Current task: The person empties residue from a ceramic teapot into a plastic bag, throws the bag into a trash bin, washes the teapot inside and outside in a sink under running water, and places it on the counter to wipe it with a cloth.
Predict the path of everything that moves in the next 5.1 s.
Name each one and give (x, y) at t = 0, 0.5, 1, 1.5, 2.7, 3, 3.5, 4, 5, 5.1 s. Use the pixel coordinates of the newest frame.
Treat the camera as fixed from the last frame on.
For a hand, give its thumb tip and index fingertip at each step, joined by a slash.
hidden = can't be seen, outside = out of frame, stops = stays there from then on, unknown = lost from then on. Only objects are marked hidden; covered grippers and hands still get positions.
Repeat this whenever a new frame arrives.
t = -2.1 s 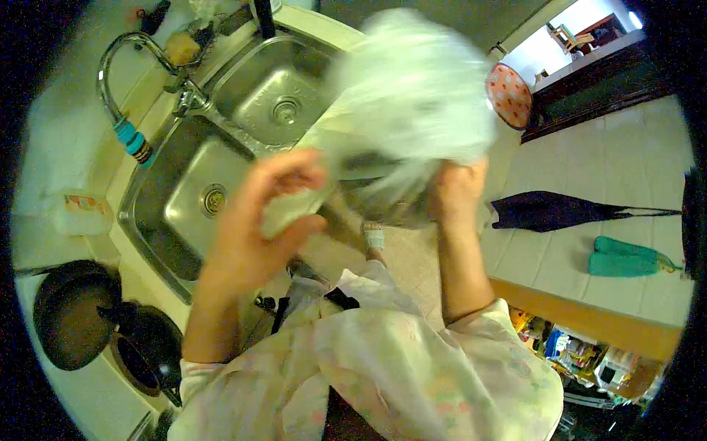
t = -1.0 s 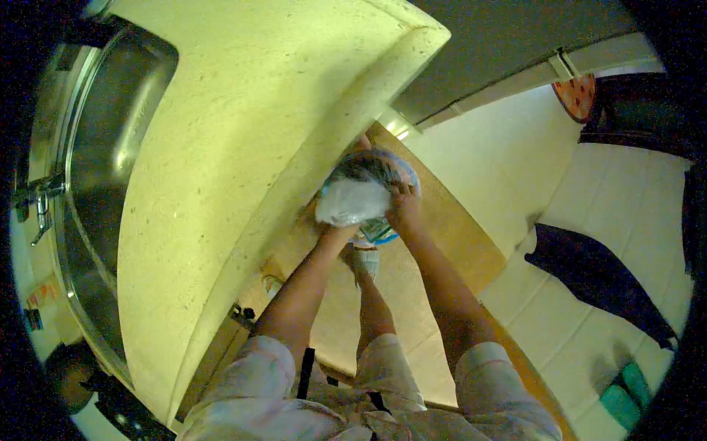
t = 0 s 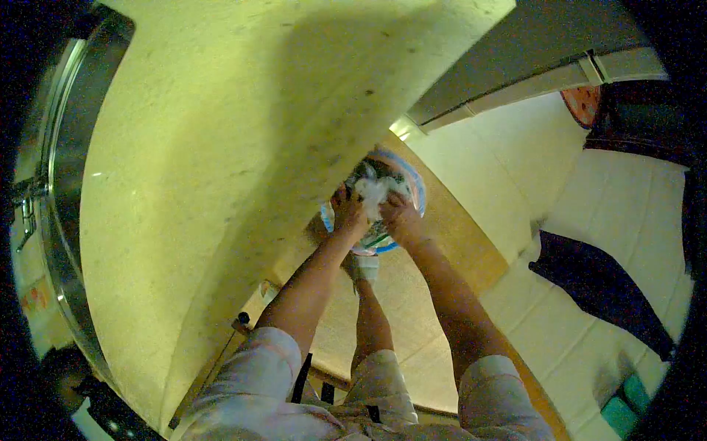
translucent plastic bag with dark residue: (373, 190) (365, 205) (354, 225) (268, 359) hidden hidden hidden hidden hidden hidden
black ceramic teapot with brown rim: (116, 415) (116, 415) (116, 415) (116, 415) (115, 413) (112, 411) (81, 347) (87, 316) (94, 327) (93, 327)
left hand: (371, 215)/(368, 185) (366, 230)/(362, 206) (340, 230)/(336, 213) (282, 399)/(287, 385) outside outside (85, 407)/(80, 398) (90, 352)/(82, 344) (98, 360)/(92, 354) (97, 361)/(92, 354)
right hand: (382, 216)/(378, 203) (379, 200)/(375, 187) (348, 255)/(349, 246) (316, 394)/(315, 380) (76, 396)/(77, 380) (72, 387)/(77, 374) (48, 290)/(62, 269) unknown

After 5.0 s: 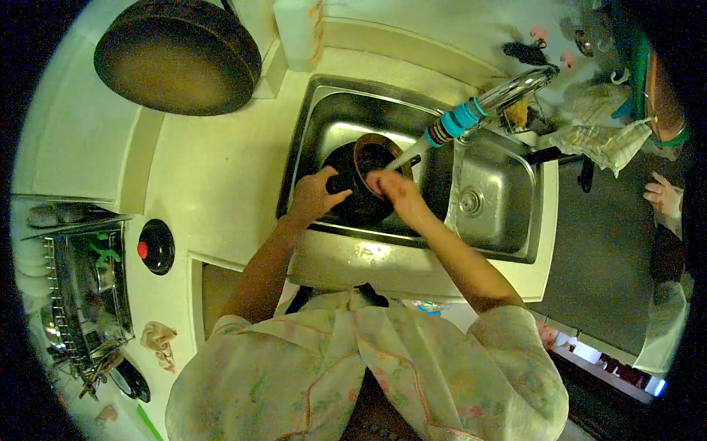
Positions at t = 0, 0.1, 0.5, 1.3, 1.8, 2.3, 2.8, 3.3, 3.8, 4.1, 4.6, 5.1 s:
black ceramic teapot with brown rim: (367, 180) (367, 180) (365, 178) (362, 177) (363, 179) (365, 177) (363, 174) (364, 173) (364, 173) (364, 172) (363, 171) (360, 165)
left hand: (349, 194)/(335, 176) (349, 193)/(336, 176) (343, 186)/(328, 168) (343, 188)/(330, 171) (343, 191)/(330, 173) (346, 194)/(333, 176) (345, 193)/(333, 174) (346, 191)/(332, 172) (343, 190)/(330, 171) (346, 182)/(332, 166) (354, 145)/(344, 131) (340, 93)/(341, 86)
right hand: (379, 180)/(371, 175) (382, 200)/(374, 186) (419, 194)/(408, 183) (369, 154)/(377, 138) (385, 191)/(373, 186) (363, 166)/(359, 159) (357, 173)/(354, 167) (355, 181)/(353, 175) (356, 175)/(354, 170) (394, 192)/(398, 176) (398, 172)/(402, 169) (408, 143)/(394, 155)

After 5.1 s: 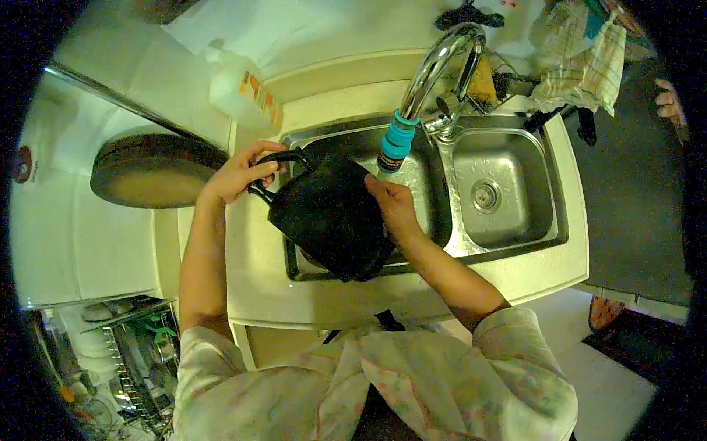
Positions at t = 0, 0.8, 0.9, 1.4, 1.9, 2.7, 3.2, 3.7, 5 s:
black ceramic teapot with brown rim: (330, 216) (319, 221) (321, 219) (338, 219) (355, 215) (369, 219) (360, 215) (347, 196) (351, 213)
left hand: (280, 163)/(285, 151) (261, 159)/(268, 152) (257, 164)/(263, 157) (292, 215)/(293, 213) (316, 227)/(313, 222) (325, 214)/(326, 217) (318, 208)/(319, 210) (316, 192)/(313, 193) (338, 230)/(324, 222)
right hand: (367, 178)/(361, 193) (357, 166)/(350, 173) (355, 166)/(349, 173) (364, 219)/(373, 210) (372, 252)/(388, 236) (375, 246)/(389, 232) (371, 246)/(382, 233) (371, 218)/(381, 204) (364, 216)/(371, 218)

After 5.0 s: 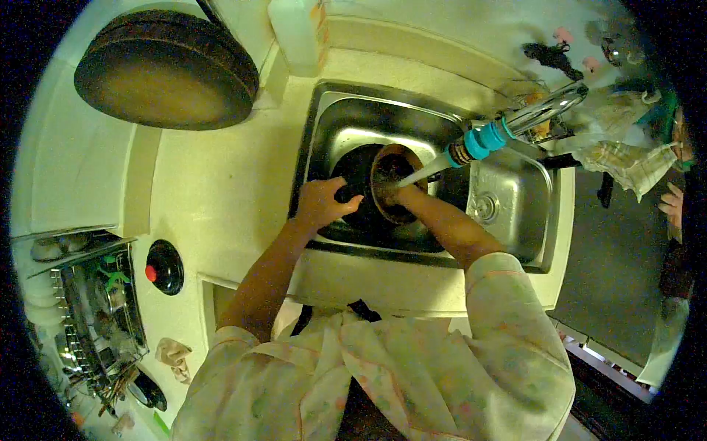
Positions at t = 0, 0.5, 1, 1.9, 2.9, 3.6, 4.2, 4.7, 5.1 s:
left hand: (359, 202)/(342, 188) (362, 204)/(345, 190) (361, 201)/(342, 190) (362, 202)/(345, 192) (363, 204)/(344, 191) (362, 201)/(347, 187) (360, 205)/(343, 184) (342, 179)/(341, 187) (356, 192)/(346, 187)
right hand: (375, 192)/(379, 195) (407, 213)/(410, 207) (380, 191)/(374, 186) (377, 183)/(379, 181) (373, 161)/(392, 131) (407, 182)/(397, 163) (404, 157)/(393, 155) (341, 236)/(356, 202) (369, 161)/(373, 156)

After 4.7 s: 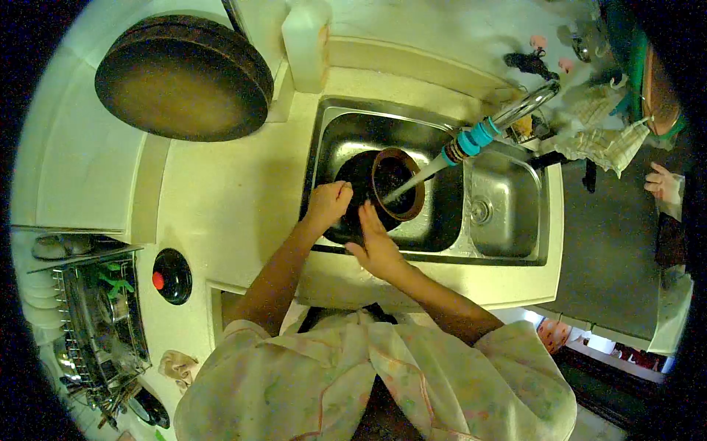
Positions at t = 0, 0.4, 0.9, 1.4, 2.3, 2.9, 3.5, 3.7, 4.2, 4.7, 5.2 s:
black ceramic teapot with brown rim: (379, 190) (378, 191) (377, 186) (382, 188) (380, 186) (382, 188) (386, 189) (382, 184) (401, 190) (368, 190) (364, 190)
left hand: (348, 185)/(346, 194) (362, 196)/(352, 193) (356, 189)/(342, 183) (356, 190)/(342, 184) (355, 189)/(344, 184) (364, 205)/(342, 187) (366, 203)/(348, 188) (354, 199)/(339, 183) (362, 175)/(352, 163) (357, 138)/(341, 139) (355, 114)/(355, 117)
right hand: (350, 236)/(362, 205) (372, 167)/(375, 163) (411, 192)/(419, 186) (346, 220)/(371, 196) (409, 180)/(419, 165) (422, 168)/(436, 157) (422, 168)/(424, 168) (429, 170)/(428, 178) (454, 173)/(454, 180) (411, 187)/(405, 199) (395, 202)/(375, 210)

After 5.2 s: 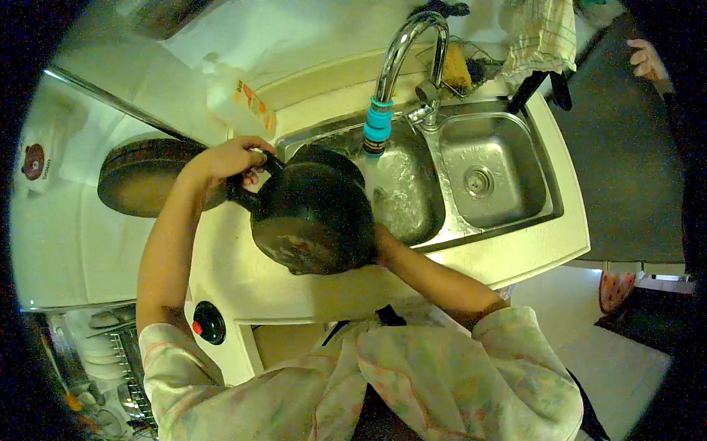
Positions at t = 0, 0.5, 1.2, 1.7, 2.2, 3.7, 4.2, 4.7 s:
black ceramic teapot with brown rim: (312, 212) (319, 210) (344, 210) (349, 197) (369, 192) (351, 201) (348, 202) (323, 218)
left hand: (265, 158)/(273, 158) (279, 141)/(278, 150) (293, 205)/(287, 198) (304, 222)/(298, 208) (319, 211)/(312, 196) (302, 205)/(298, 194) (299, 205)/(294, 195) (257, 197)/(253, 179)
right hand: (355, 210)/(341, 223) (349, 210)/(336, 226) (392, 173)/(397, 179) (407, 167)/(407, 166) (424, 169)/(425, 165) (413, 173)/(425, 177) (406, 169)/(419, 178) (380, 188)/(385, 205)

